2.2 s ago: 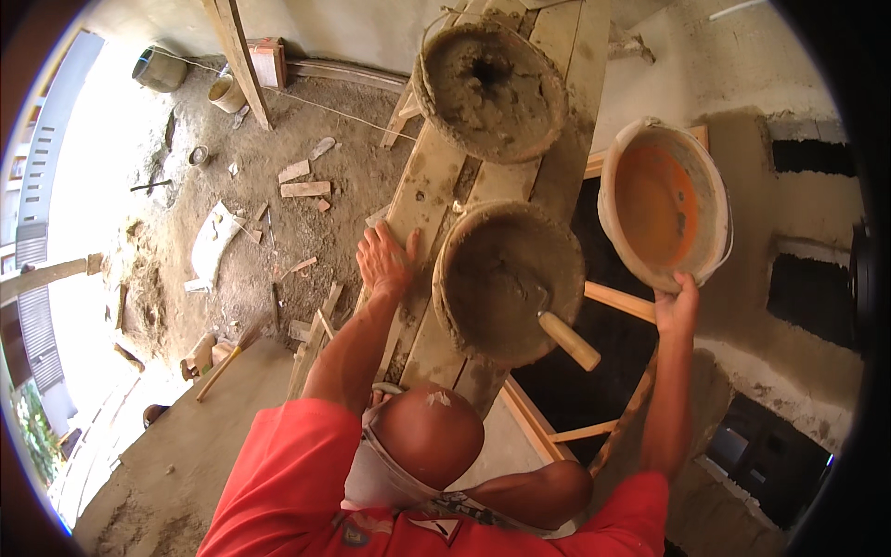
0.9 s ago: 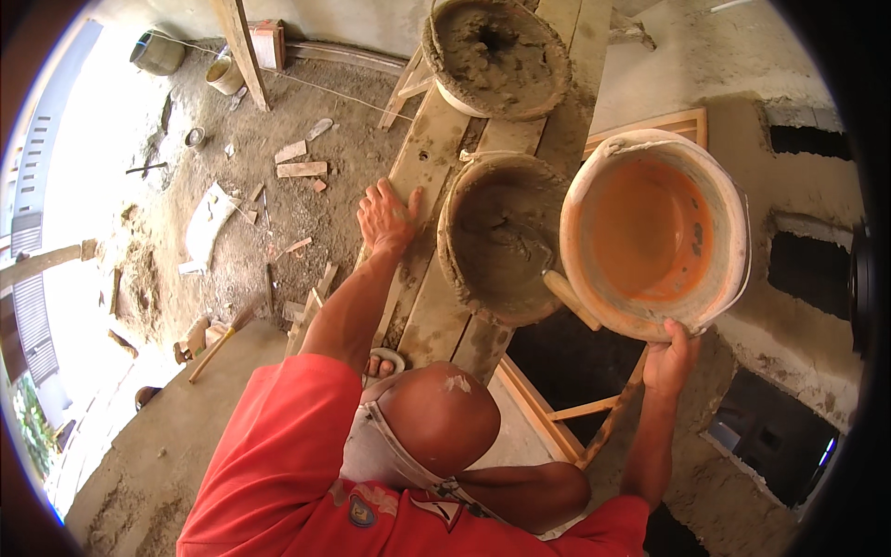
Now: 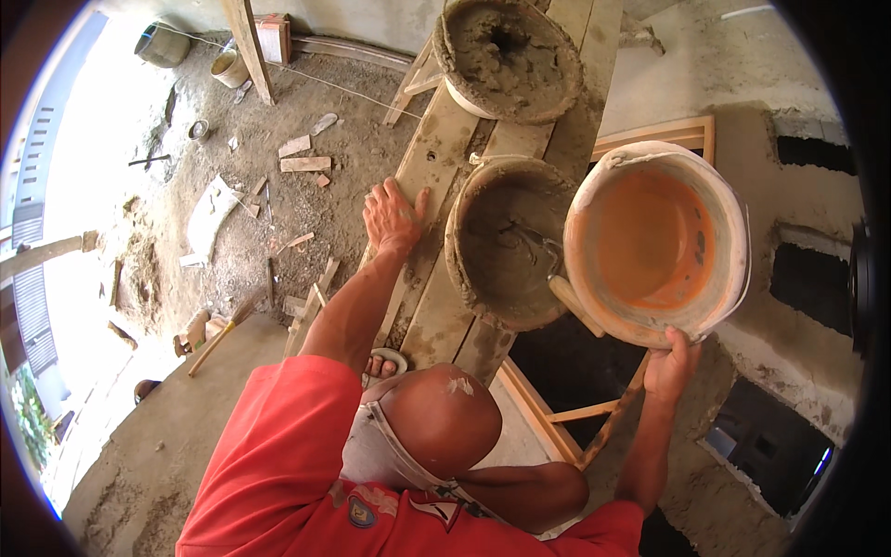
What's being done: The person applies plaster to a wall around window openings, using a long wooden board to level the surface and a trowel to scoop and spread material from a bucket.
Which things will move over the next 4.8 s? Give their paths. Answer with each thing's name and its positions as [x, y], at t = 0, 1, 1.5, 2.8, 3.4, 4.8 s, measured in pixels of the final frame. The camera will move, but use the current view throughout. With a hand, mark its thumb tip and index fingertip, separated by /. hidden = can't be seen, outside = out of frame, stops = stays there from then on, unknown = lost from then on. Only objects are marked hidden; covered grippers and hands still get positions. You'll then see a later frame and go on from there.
orange plastic water bucket: [656, 242] [640, 83] [608, 34] stops
plaster-coated mixing bucket: [517, 242] [517, 242] [517, 242] [520, 246] [517, 260] [542, 292]
trowel with wooden handle: [554, 278] [554, 278] [554, 278] [533, 276] [535, 284] [526, 261]
left hand: [426, 192]/[393, 189] [424, 197]/[390, 186] [434, 197]/[398, 184] [484, 270]/[478, 245] [475, 284]/[466, 253] [495, 343]/[499, 301]
right hand: [672, 332]/[687, 305] [656, 130]/[651, 127] [629, 71]/[625, 75] [547, 298]/[554, 295] [556, 305]/[561, 301] [536, 293]/[539, 294]

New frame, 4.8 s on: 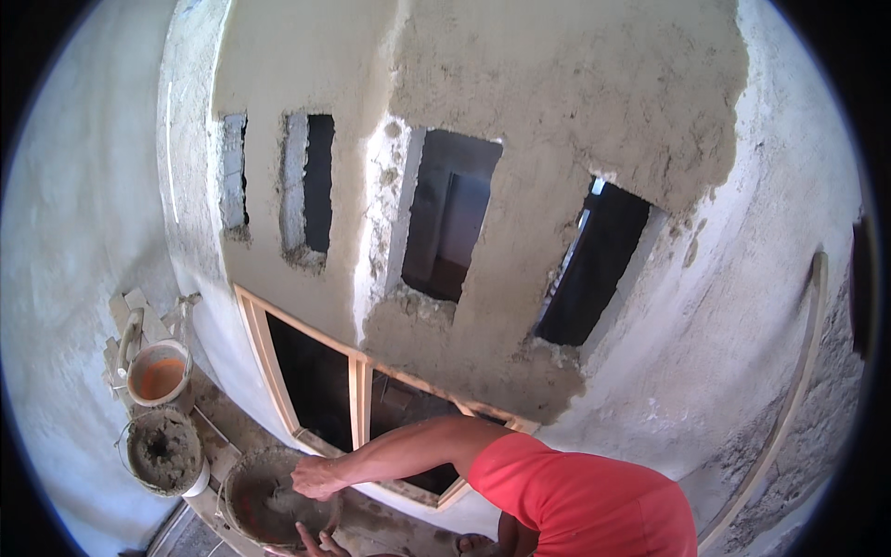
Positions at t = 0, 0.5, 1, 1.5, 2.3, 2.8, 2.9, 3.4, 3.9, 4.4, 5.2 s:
trowel with wooden handle: [288, 494] [267, 477] [297, 513] [285, 491] [289, 505] [265, 480] [270, 478] [292, 501] [278, 485] [297, 499] [290, 507]
left hand: [327, 531]/[291, 525] [293, 539]/[296, 533] [288, 530]/[298, 523] [284, 538]/[288, 530] [283, 537]/[290, 529] [294, 538]/[290, 532] stops
right hand: [318, 488]/[320, 486] [301, 473]/[300, 468] [325, 493]/[321, 488] [320, 491]/[321, 488] [321, 497]/[320, 493] [284, 469]/[287, 468] [288, 469]/[292, 468] [309, 497]/[317, 487] [298, 475]/[297, 471] [311, 485]/[308, 477] [303, 497]/[311, 492]

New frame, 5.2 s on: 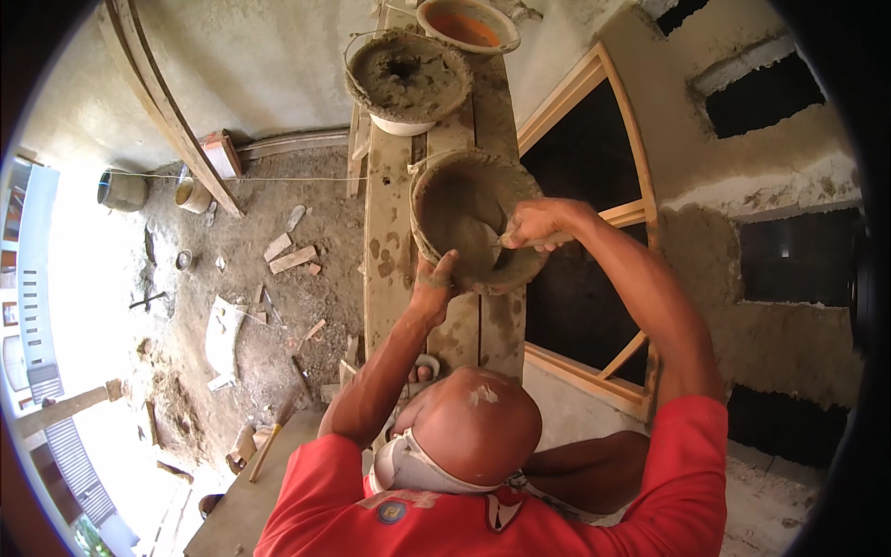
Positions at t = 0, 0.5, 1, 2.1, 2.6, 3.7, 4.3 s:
plaster-coated mixing bucket: [477, 221] [472, 219] [467, 212] [470, 214] [470, 212] [456, 213] [472, 222]
trowel with wooden handle: [493, 237] [486, 233] [489, 206] [500, 192] [480, 206] [468, 238] [500, 255]
left hand: [456, 254]/[447, 242] [452, 278]/[448, 249] [434, 242]/[445, 249] [438, 245]/[452, 246] [428, 244]/[440, 249] [451, 235]/[463, 229] [450, 259]/[450, 247]
right hand: [514, 245]/[519, 247] [500, 257]/[502, 253] [511, 231]/[512, 228] [521, 226]/[523, 222] [507, 229]/[515, 225] [492, 250]/[496, 242] [537, 262]/[537, 257]

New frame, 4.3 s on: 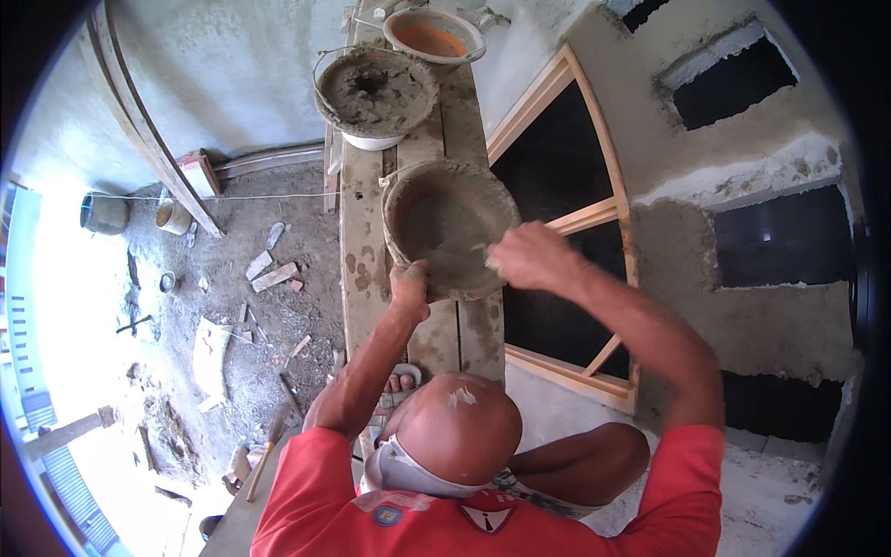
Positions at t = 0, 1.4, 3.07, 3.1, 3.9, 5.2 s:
plaster-coated mixing bucket: [450, 230] [822, 389] hidden hidden hidden hidden
left hand: [429, 267]/[429, 255] [804, 471]/[800, 469] unknown

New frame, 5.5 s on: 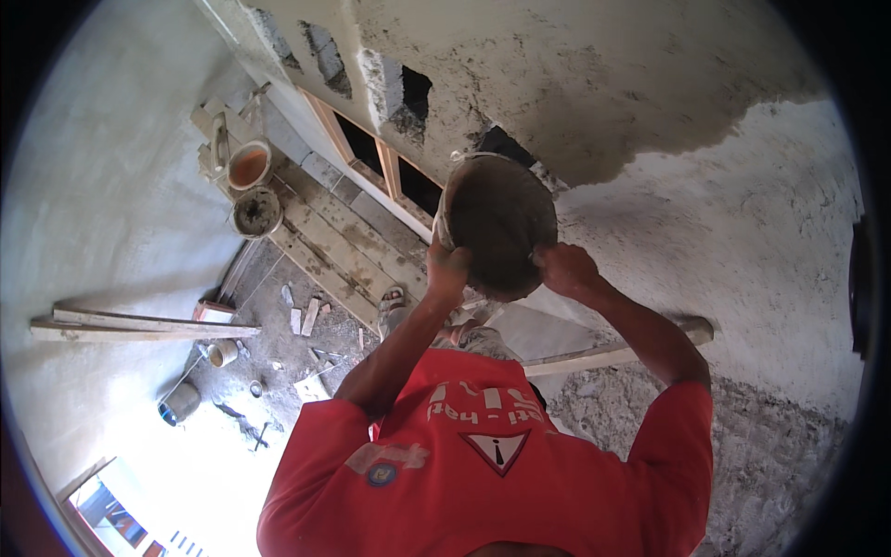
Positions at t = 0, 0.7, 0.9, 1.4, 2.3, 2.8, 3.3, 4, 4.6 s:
plaster-coated mixing bucket: [496, 226] [483, 193] [481, 185] [478, 181] [455, 188] [460, 175] [460, 172] [430, 180] [414, 158]
trowel with wooden handle: [526, 256] [512, 217] [499, 208] [618, 104] [470, 210] [470, 187] [583, 41] [467, 212] [424, 164]
left hand: [467, 248]/[471, 237] [459, 219]/[454, 199] [457, 213]/[452, 193] [456, 201]/[454, 192] [433, 212]/[435, 216] [454, 217]/[442, 201] [441, 203]/[439, 186] [408, 204]/[413, 200] [390, 193]/[391, 190]
right hand: [549, 267]/[545, 254] [547, 248]/[548, 223] [548, 241]/[547, 215] [638, 159]/[648, 139] [505, 234]/[502, 212] [522, 210]/[514, 178] [599, 103]/[612, 80] [491, 228]/[484, 207] [481, 192]/[472, 156]

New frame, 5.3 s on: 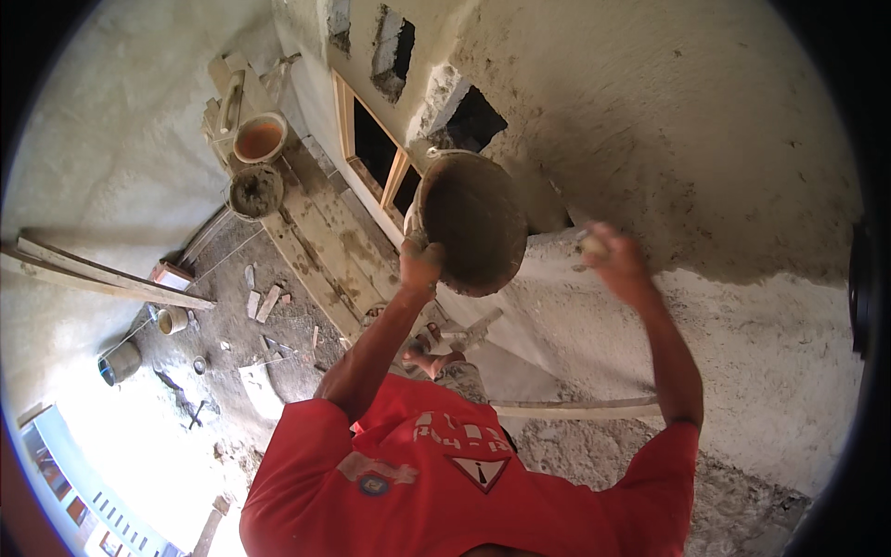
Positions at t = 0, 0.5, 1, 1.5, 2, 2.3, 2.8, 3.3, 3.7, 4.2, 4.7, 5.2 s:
plaster-coated mixing bucket: [468, 223] [472, 233] [452, 218] [437, 209] [453, 223] [470, 232] [473, 232] [459, 227] [467, 233] [475, 241] [461, 192] [433, 151]
trowel with wooden handle: [561, 223] [489, 265] [477, 241] [480, 218] [502, 233] [502, 255] [493, 252] [511, 235] [588, 210] [506, 265] [483, 210] [464, 171]
left hand: [438, 249]/[443, 244] [443, 261]/[445, 247] [424, 244]/[429, 248] [403, 238]/[416, 241] [434, 254]/[437, 246] [443, 258]/[447, 245] [448, 259]/[446, 268] [433, 255]/[436, 260] [442, 261]/[447, 256] [449, 265]/[452, 270] [430, 226]/[433, 220] [412, 172]/[416, 167]
right hand: [586, 252]/[587, 225] [504, 282]/[500, 262] [509, 271]/[505, 246] [519, 244]/[515, 224] [544, 257]/[538, 234] [517, 272]/[507, 256] [521, 278]/[522, 256] [551, 259]/[550, 241] [606, 244]/[616, 221] [518, 280]/[512, 262] [515, 241]/[514, 217] [525, 204]/[520, 174]

